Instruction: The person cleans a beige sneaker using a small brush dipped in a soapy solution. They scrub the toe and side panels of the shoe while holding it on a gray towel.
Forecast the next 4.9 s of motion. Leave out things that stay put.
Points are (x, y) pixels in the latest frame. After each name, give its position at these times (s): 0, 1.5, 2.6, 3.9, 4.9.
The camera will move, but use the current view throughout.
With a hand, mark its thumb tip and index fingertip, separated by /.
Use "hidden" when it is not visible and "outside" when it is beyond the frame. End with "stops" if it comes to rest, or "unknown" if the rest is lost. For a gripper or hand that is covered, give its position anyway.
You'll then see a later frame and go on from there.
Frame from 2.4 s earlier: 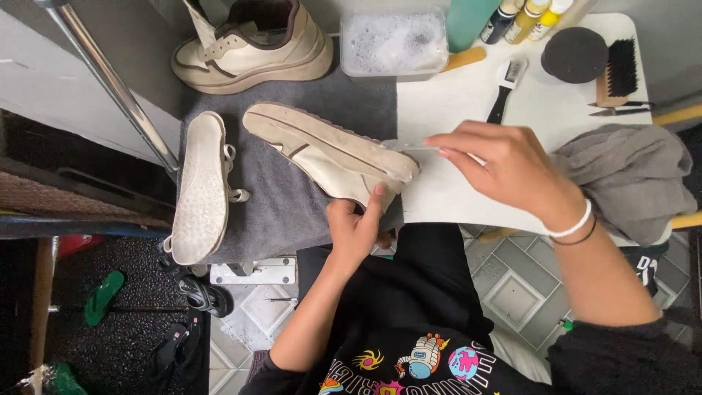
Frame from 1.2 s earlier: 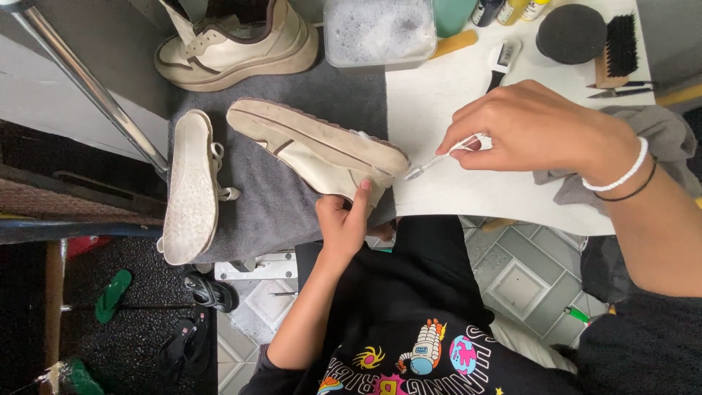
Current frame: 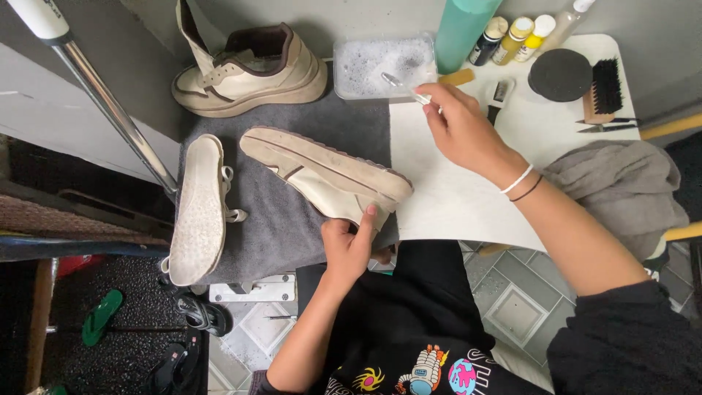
small clear toothbrush: (412, 92) (428, 63) (416, 173) (415, 226) (424, 221)
left hand: (369, 211)/(366, 238) (383, 211)/(343, 243) (353, 206)/(337, 244) (349, 209)/(354, 244) (349, 209)/(354, 243)
right hand: (427, 107)/(415, 92) (445, 72)/(436, 73) (431, 175)/(420, 170) (419, 231)/(420, 236) (428, 228)/(427, 241)

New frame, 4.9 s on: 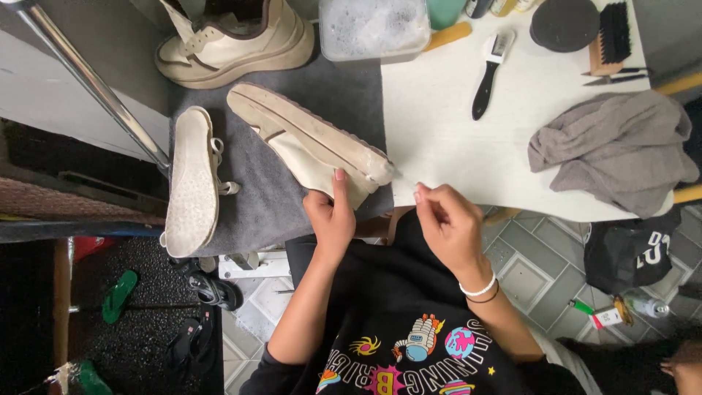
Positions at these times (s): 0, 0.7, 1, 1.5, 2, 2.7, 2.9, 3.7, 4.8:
small clear toothbrush: (415, 185) (405, 196) (409, 191) (411, 180) (406, 185) (387, 176) (374, 177) (393, 191) (397, 191)
right hand: (418, 192)/(417, 206) (411, 202)/(413, 214) (415, 198)/(415, 207) (415, 187)/(415, 196) (409, 188)/(412, 197) (397, 176)/(399, 188) (385, 175)/(388, 187) (403, 202)/(407, 212) (404, 204)/(405, 208)

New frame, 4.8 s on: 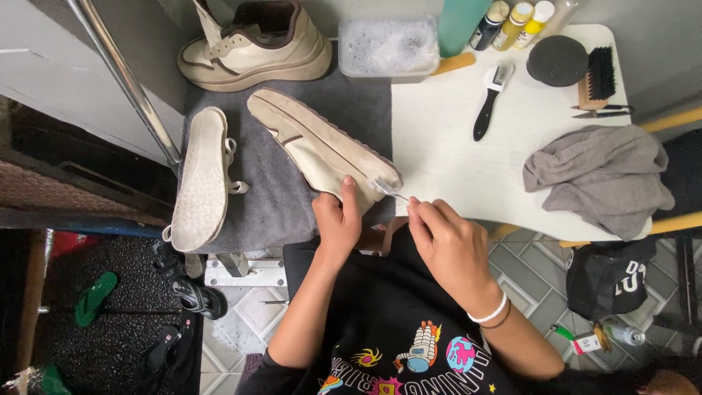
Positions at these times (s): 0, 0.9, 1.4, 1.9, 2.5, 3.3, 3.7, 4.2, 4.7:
small clear toothbrush: (406, 199) (416, 208) (405, 195) (403, 173) (427, 187) (400, 152) stops
right hand: (412, 211)/(413, 214) (421, 217)/(420, 221) (407, 206)/(410, 212) (407, 183)/(406, 185) (433, 194)/(432, 194) (415, 151)/(423, 160) (419, 158)/(430, 166) stops

